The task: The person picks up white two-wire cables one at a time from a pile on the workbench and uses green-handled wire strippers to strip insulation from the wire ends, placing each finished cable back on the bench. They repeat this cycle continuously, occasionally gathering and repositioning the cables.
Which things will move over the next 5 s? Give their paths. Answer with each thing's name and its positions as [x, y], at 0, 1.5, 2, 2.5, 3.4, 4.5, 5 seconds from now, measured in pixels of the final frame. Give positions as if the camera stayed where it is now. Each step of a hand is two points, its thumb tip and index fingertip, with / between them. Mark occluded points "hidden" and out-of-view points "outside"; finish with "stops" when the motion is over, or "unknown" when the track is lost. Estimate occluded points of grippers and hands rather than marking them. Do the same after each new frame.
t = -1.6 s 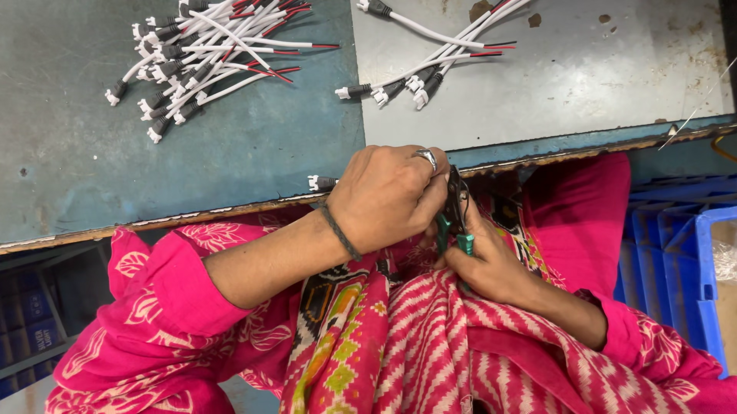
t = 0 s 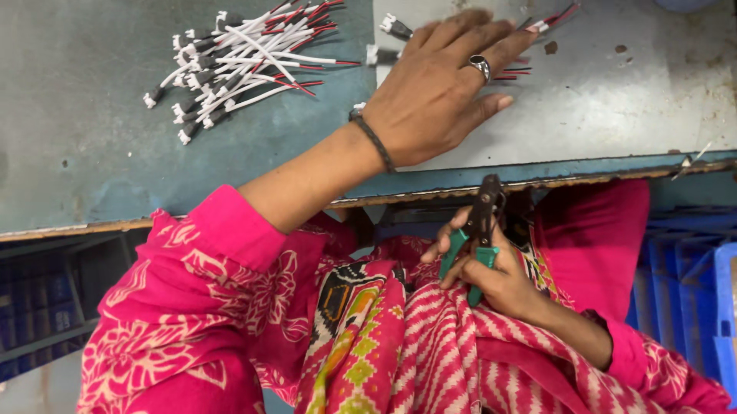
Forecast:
green-handled wire strippers: [479, 230] [561, 138] [519, 190] [466, 229] [455, 230] [456, 232] [451, 234]
white two-wire cable: hidden hidden [353, 136] [384, 185] [401, 203] [405, 206] [398, 201]
right hand: [462, 264]/[455, 221] [504, 182]/[522, 123] [488, 240]/[482, 182] [463, 269]/[438, 225] [453, 269]/[440, 212] [451, 264]/[437, 224] [444, 269]/[432, 233]

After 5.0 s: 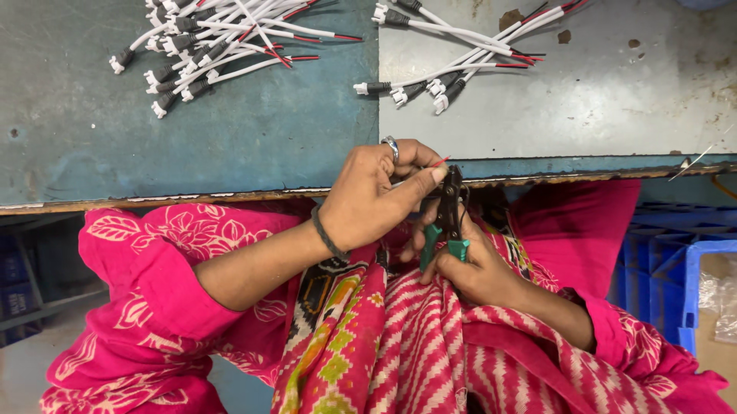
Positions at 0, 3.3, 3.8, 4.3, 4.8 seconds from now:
green-handled wire strippers: [448, 219] [445, 209] [445, 207] [447, 213] [437, 204]
white two-wire cable: [394, 182] [447, 27] stops
white two-wire cable: hidden hidden hidden outside [347, 138]
right hand: [439, 256]/[428, 218] [437, 246]/[422, 207] [436, 246]/[422, 206] [442, 256]/[423, 209] [430, 249]/[410, 204]

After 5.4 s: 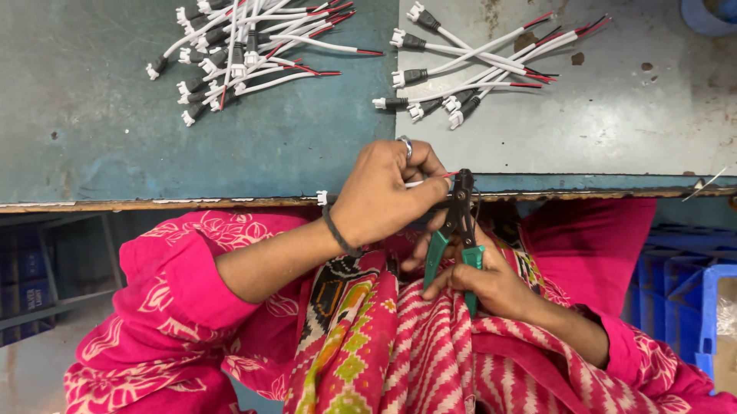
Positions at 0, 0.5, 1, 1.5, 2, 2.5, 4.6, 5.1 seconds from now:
white two-wire cable: [394, 187] [401, 191] [403, 195] [405, 196] [405, 194] [398, 194] [420, 65] [420, 65]
right hand: [454, 274]/[433, 224] [449, 266]/[439, 217] [450, 265]/[448, 206] [446, 261]/[442, 209] [445, 260]/[439, 208] [439, 259]/[431, 222] [444, 257]/[429, 218] [446, 259]/[430, 217]

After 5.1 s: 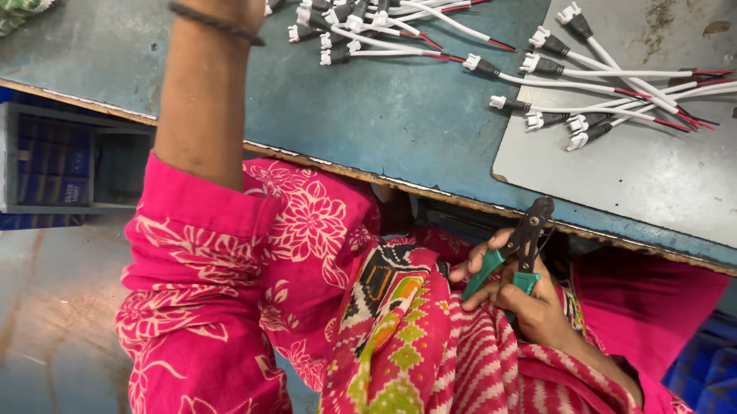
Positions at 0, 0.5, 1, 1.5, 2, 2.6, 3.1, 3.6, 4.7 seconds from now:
green-handled wire strippers: [518, 247] [519, 248] [519, 247] [542, 244] [508, 239] [503, 246] [493, 249] stops
pair of white two-wire cables: hidden hidden [380, 53] [444, 100] [462, 166] [465, 178] [473, 187] [475, 186] [473, 193]
white two-wire cable: hidden hidden hidden [438, 92] [435, 132] stops
right hand: [499, 285]/[494, 238] [499, 287]/[494, 242] [498, 283]/[493, 240] [513, 287]/[511, 234] [487, 279]/[483, 231] [486, 287]/[481, 236] [477, 285]/[474, 234] stops

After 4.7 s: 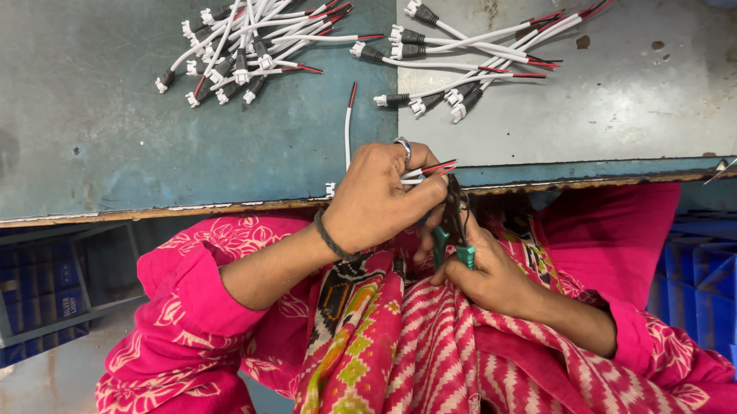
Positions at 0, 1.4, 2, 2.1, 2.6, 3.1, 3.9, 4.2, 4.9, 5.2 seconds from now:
pair of white two-wire cables: [397, 179] [396, 179] [398, 181] [397, 182] [400, 184] [399, 185] [395, 183] [378, 168] [367, 161] [408, 85]
left hand: [439, 180]/[431, 197] [442, 174]/[437, 171] [440, 184]/[438, 177] [441, 184]/[435, 175] [442, 187]/[431, 178] [442, 187]/[433, 177] [435, 179]/[445, 178] [420, 159]/[417, 151] [416, 146]/[417, 148] [473, 85]/[475, 64]
right hand: [451, 262]/[431, 221] [459, 271]/[439, 226] [460, 267]/[441, 210] [462, 267]/[441, 211] [458, 263]/[437, 219] [458, 260]/[438, 220] [456, 263]/[439, 223] [454, 258]/[442, 216] [449, 258]/[436, 213] [445, 263]/[429, 219]

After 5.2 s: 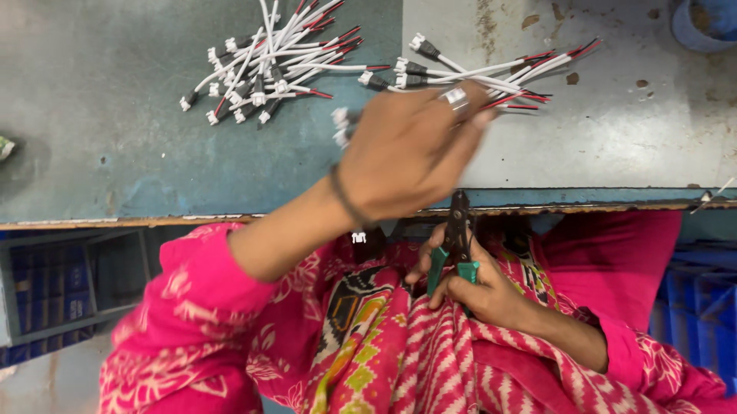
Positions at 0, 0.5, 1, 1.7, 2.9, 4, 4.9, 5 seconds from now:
green-handled wire strippers: [456, 244] [486, 239] [482, 235] [484, 232] [453, 243] [456, 240] [454, 242] [451, 244]
pair of white two-wire cables: [420, 117] [491, 77] stops
white two-wire cable: [359, 207] [359, 207] [360, 167] [352, 157] [388, 202] [393, 203] stops
left hand: [479, 121]/[481, 102] [404, 72]/[398, 60] [375, 117]/[355, 110] [401, 136]/[407, 134] [434, 198]/[431, 201] [438, 195]/[436, 203] [434, 199]/[429, 200] [432, 201]/[429, 203]
right hand: [449, 283]/[435, 240] [476, 278]/[463, 233] [470, 275]/[458, 232] [468, 268]/[456, 226] [451, 282]/[430, 238] [451, 277]/[434, 229] [449, 278]/[436, 248] [448, 281]/[435, 250]

